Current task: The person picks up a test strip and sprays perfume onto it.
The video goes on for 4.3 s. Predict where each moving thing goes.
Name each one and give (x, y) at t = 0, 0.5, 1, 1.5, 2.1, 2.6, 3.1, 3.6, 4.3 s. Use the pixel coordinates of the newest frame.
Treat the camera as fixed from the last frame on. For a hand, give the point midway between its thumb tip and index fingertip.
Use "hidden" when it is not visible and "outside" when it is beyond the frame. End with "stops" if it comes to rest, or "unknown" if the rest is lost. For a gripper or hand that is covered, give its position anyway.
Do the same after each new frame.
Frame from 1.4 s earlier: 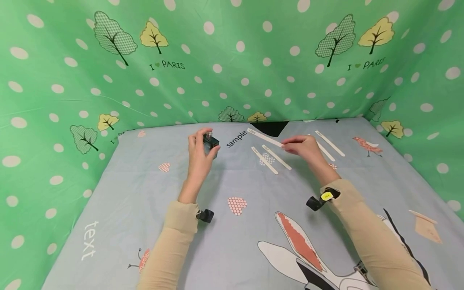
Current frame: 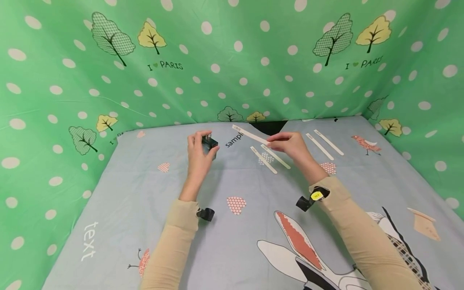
white paper test strip: (251, 135) (261, 131) (278, 128) (293, 131) (303, 137) (309, 143) (311, 146) stops
right hand: (266, 141) (276, 138) (291, 135) (306, 139) (317, 146) (322, 151) stops

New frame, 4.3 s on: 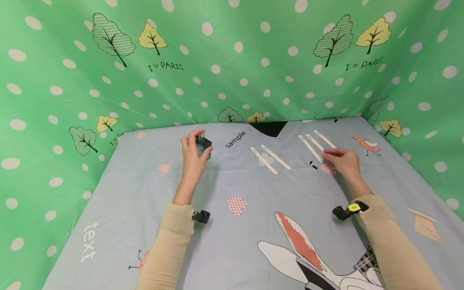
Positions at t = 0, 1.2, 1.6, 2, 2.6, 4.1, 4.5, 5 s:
white paper test strip: (276, 157) (276, 157) (276, 157) (276, 157) (276, 157) (275, 157) (276, 156) (270, 147)
right hand: (324, 152) (308, 154) (303, 154) (298, 156) (293, 158) (287, 166) (288, 166) (281, 157)

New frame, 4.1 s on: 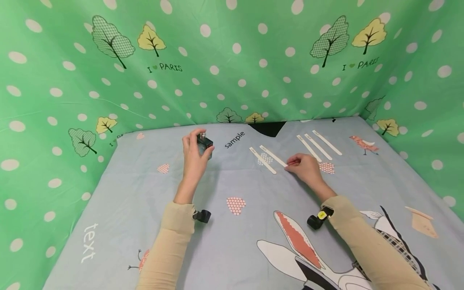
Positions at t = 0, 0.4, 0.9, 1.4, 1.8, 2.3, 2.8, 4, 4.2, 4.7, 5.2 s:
white paper test strip: (274, 156) (275, 156) (268, 147) (258, 140) (254, 138) (247, 137) (254, 135) (274, 139) (276, 139) (282, 141) (288, 143)
left hand: (205, 138) (208, 138) (210, 139) (211, 140) (213, 140) (216, 140) (207, 137) (203, 139) stops
right hand: (285, 166) (287, 166) (279, 157) (270, 148) (266, 146) (261, 146) (267, 144) (286, 147) (288, 149) (292, 150) (298, 151)

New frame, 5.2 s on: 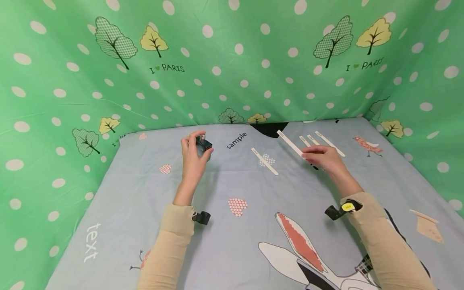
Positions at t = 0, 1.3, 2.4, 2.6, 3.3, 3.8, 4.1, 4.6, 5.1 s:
white paper test strip: (291, 144) (302, 151) stops
right hand: (301, 153) (312, 157) (314, 156) (313, 156) (304, 156) (298, 158) (293, 159) (284, 163) (279, 167)

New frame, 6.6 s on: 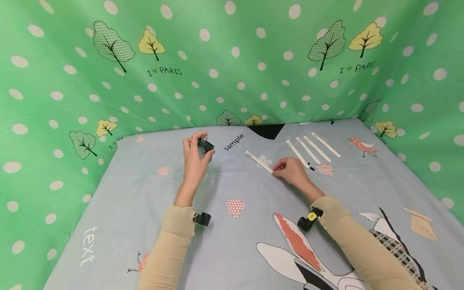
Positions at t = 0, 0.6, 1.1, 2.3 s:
white paper test strip: (260, 162) (262, 156) (259, 146) hidden
right hand: (272, 172) (273, 166) (271, 158) unknown

